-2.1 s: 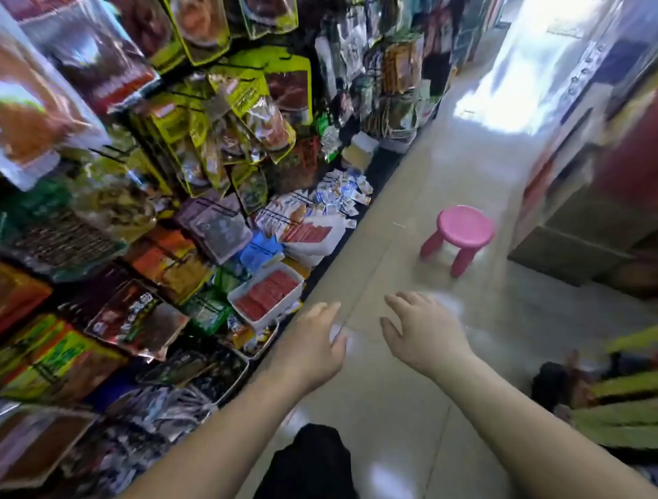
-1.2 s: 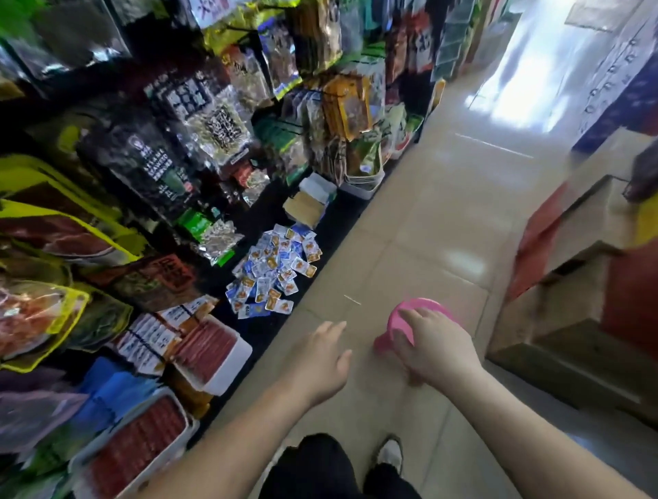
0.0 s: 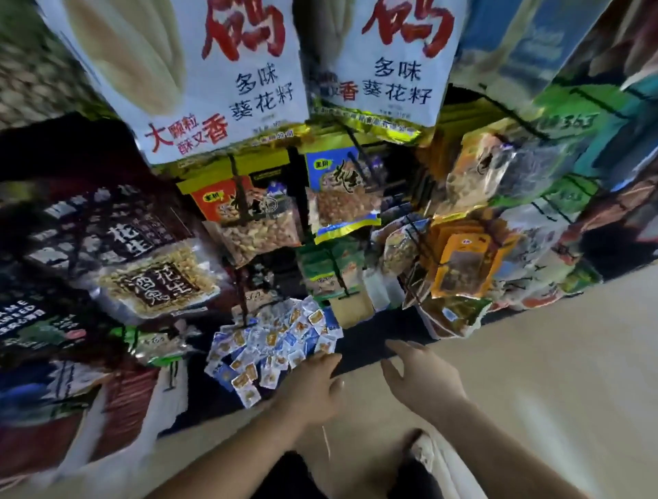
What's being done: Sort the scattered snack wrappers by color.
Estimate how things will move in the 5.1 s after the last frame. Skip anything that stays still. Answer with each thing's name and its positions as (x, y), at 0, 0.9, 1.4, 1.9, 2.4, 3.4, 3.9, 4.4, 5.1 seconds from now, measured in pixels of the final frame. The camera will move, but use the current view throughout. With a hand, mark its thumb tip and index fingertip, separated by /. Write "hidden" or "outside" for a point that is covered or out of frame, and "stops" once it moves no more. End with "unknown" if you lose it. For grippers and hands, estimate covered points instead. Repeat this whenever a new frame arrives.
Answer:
blue and white snack packet: hidden hidden hidden hidden (218, 354) (218, 354) (218, 354) (243, 357) (199, 375)
orange and white snack packet: hidden hidden hidden hidden hidden hidden hidden (249, 353) (210, 377)
left hand: (342, 376)/(340, 345) (333, 366)/(331, 356) (299, 376)/(289, 357) (244, 398)/(238, 375) (251, 388)/(235, 368) (281, 361)/(263, 345) (248, 358)/(235, 342) (259, 370)/(254, 358) (228, 378)/(223, 367)
right hand: (385, 358)/(385, 336) (348, 355)/(347, 349) (301, 368)/(303, 355) (276, 374)/(271, 354) (285, 373)/(278, 347) (289, 359)/(280, 337) (281, 370)/(283, 343) (275, 370)/(262, 351) (273, 372)/(270, 353)

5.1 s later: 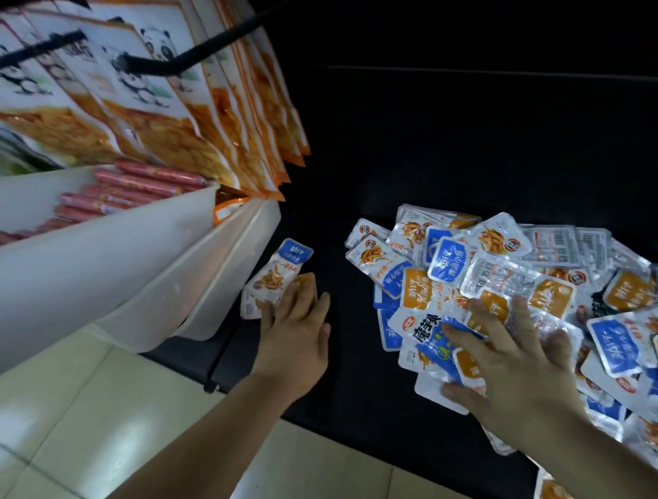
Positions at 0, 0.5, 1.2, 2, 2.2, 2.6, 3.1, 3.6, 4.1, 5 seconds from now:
orange and white snack packet: (293, 293) (279, 310) stops
bunch of orange and blue snack packets: hidden (481, 277) (473, 314) (532, 373) (475, 335) (436, 344) (394, 351) (440, 340) (319, 311) (295, 277)
orange and silver snack packet: hidden hidden (519, 314) (519, 314) (519, 314) (519, 314) (508, 326) (486, 356) (319, 299) (308, 230)
left hand: (326, 322)/(326, 291) (479, 288)/(477, 232) (454, 331)/(450, 321) (510, 381)/(505, 353) (460, 348)/(454, 323) (432, 362)/(420, 334) (391, 361)/(381, 342) (434, 344)/(442, 322) (322, 314)/(313, 302) (394, 329)/(397, 269)
right hand: (444, 389)/(453, 333) (477, 398)/(502, 314) (579, 385)/(606, 328) (576, 399)/(594, 362) (528, 372)/(549, 365) (487, 342)/(469, 354) (502, 317)/(535, 303) (494, 314)/(496, 312) (421, 314)/(421, 292) (428, 387)/(447, 288)

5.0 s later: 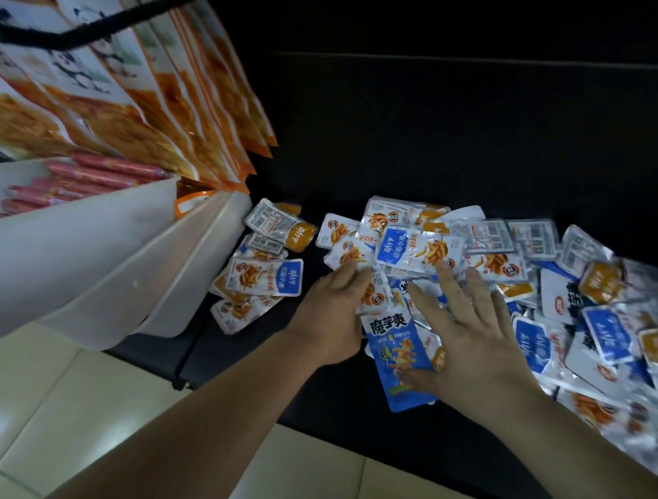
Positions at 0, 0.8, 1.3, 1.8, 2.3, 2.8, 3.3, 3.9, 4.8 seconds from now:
orange and white snack packet: (365, 296) (378, 327) (302, 312) (283, 273) stops
blue and white snack packet: (419, 250) (421, 278) (421, 306) (422, 298) (321, 307) (275, 322) stops
orange and white snack packet: hidden (439, 239) (439, 239) (439, 239) (439, 239) (439, 239) (479, 235) (496, 206) (430, 238)
blue and white snack packet: hidden hidden hidden hidden (464, 272) (464, 272) (503, 275) (519, 268) (509, 236)
left hand: (365, 320)/(368, 261) (391, 327)/(378, 283) (312, 293)/(309, 286) (339, 334)/(344, 323) (321, 306)/(322, 297) (376, 309)/(365, 270) (453, 298)/(439, 227) (446, 245)/(445, 231) (406, 277)/(403, 243)
right hand: (394, 376)/(414, 278) (417, 353)/(425, 274) (426, 357)/(437, 302) (414, 320)/(440, 286) (415, 319)/(407, 294) (462, 307)/(468, 269) (474, 332)/(485, 279) (510, 309)/(510, 279) (491, 258)/(517, 230)

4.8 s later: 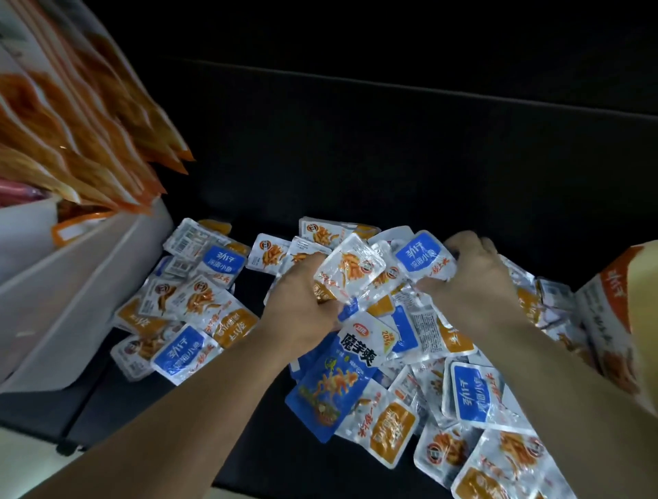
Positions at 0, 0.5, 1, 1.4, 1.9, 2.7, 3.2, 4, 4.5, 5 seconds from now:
blue and white snack packet: (192, 360) (192, 360) (192, 360) (192, 360) (192, 360) (192, 360) (129, 378) (137, 384) stops
orange and white snack packet: (347, 270) (313, 272) (213, 291) (181, 306) (167, 335) hidden hidden hidden hidden hidden
blue and white snack packet: (430, 262) (385, 286) (328, 295) (283, 287) (241, 300) (230, 254) stops
stack of orange snack packets: hidden hidden hidden hidden hidden (360, 452) (360, 452) (360, 452) (370, 446) (368, 410)
large blue konjac snack packet: (341, 376) (341, 376) (341, 376) (341, 376) (341, 376) (324, 384) (344, 370) (392, 340) (419, 335) (267, 352)
left hand: (337, 302)/(334, 267) (349, 306)/(332, 277) (271, 320)/(252, 271) (243, 308)/(237, 267) (205, 325)/(209, 287) (309, 394)/(290, 343) (220, 373)/(212, 340) (366, 365)/(327, 307) (374, 473)/(363, 413) (369, 392)/(358, 401)
right hand: (420, 280)/(442, 252) (380, 284)/(384, 261) (323, 299)/(334, 249) (270, 294)/(284, 252) (266, 315)/(260, 290) (353, 383)/(335, 342) (338, 392)/(334, 341) (406, 377)/(406, 330) (443, 398)/(438, 363) (491, 476)/(517, 387)

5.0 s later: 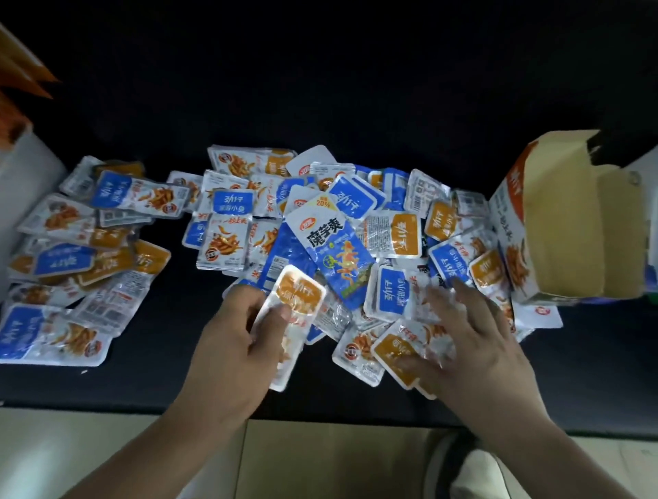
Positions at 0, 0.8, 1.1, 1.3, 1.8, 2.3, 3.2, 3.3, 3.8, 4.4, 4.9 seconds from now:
stack of orange snack packets: (288, 324) (404, 356) (364, 350) (320, 332) (329, 335) (261, 285) (266, 305) (250, 314) (225, 344) (222, 317) (129, 315)
orange and white snack packet: hidden hidden (461, 330) (452, 326) (383, 278) (395, 269) (294, 256) (276, 261) (243, 289) hidden hidden
blue and white snack packet: hidden hidden hidden hidden hidden hidden hidden hidden (308, 313) (240, 270) (99, 269)
left hand: (283, 306)/(273, 316) (404, 337)/(386, 312) (362, 331)/(347, 300) (319, 312)/(304, 285) (319, 320)/(312, 304) (260, 276)/(258, 259) (270, 304)/(265, 287) (253, 303)/(236, 280) (236, 326)/(237, 313) (238, 283)/(242, 265) (172, 286)/(166, 248)
right hand: (398, 361)/(426, 286) (431, 328)/(437, 297) (440, 322)/(439, 287) (425, 323)/(434, 302) (403, 290)/(409, 279) (421, 264)/(427, 236) (315, 270)/(286, 255) (317, 267)/(294, 251) (335, 334)/(316, 280) (287, 252)/(290, 274) (186, 257)/(207, 262)

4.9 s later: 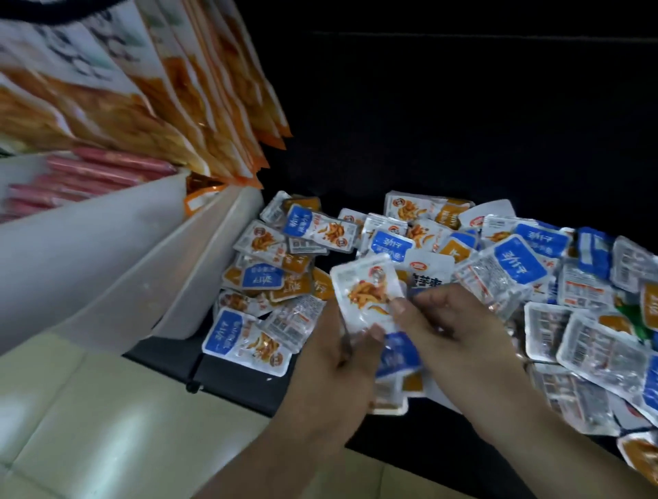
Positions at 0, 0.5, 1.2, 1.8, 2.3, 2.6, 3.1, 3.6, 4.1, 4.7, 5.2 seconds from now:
blue and white snack packet: (320, 228) (320, 228) (320, 228) (320, 228) (317, 221) (288, 217) (307, 220) hidden hidden hidden hidden
stack of orange snack packets: (375, 355) (282, 297) (272, 296) (271, 282) (253, 279) (253, 279) (253, 279) (253, 279) (253, 279) (253, 279) hidden
blue and white snack packet: (375, 314) (342, 344) (310, 372) (285, 366) (266, 361) (266, 361) (266, 361) (266, 361) (266, 361) (266, 361) hidden
large blue konjac snack packet: (379, 320) (379, 320) (379, 320) (379, 320) (379, 320) (379, 320) (379, 320) (467, 338) (480, 341) (471, 357) (443, 338)
small bunch of snack packets: hidden (373, 246) (373, 246) (373, 246) (373, 246) (373, 246) (373, 246) (442, 277) (449, 278) (449, 287) (309, 283)
left hand: (375, 324)/(373, 288) (263, 312)/(268, 264) (314, 321)/(325, 289) (276, 328)/(301, 283) (338, 280)/(353, 235) (329, 267)/(326, 247) (361, 281)/(371, 231) (406, 310)/(427, 277) (444, 297)/(427, 276) (452, 297)/(454, 297) (310, 274)/(304, 258)
right hand: (397, 301)/(409, 308) (364, 326)/(381, 264) (404, 334)/(422, 312) (394, 323)/(402, 262) (391, 325)/(402, 267) (392, 324)/(403, 265) (398, 325)/(413, 269) (464, 350)/(443, 286) (469, 349)/(473, 281) (467, 364)/(470, 292) (472, 369)/(454, 314)

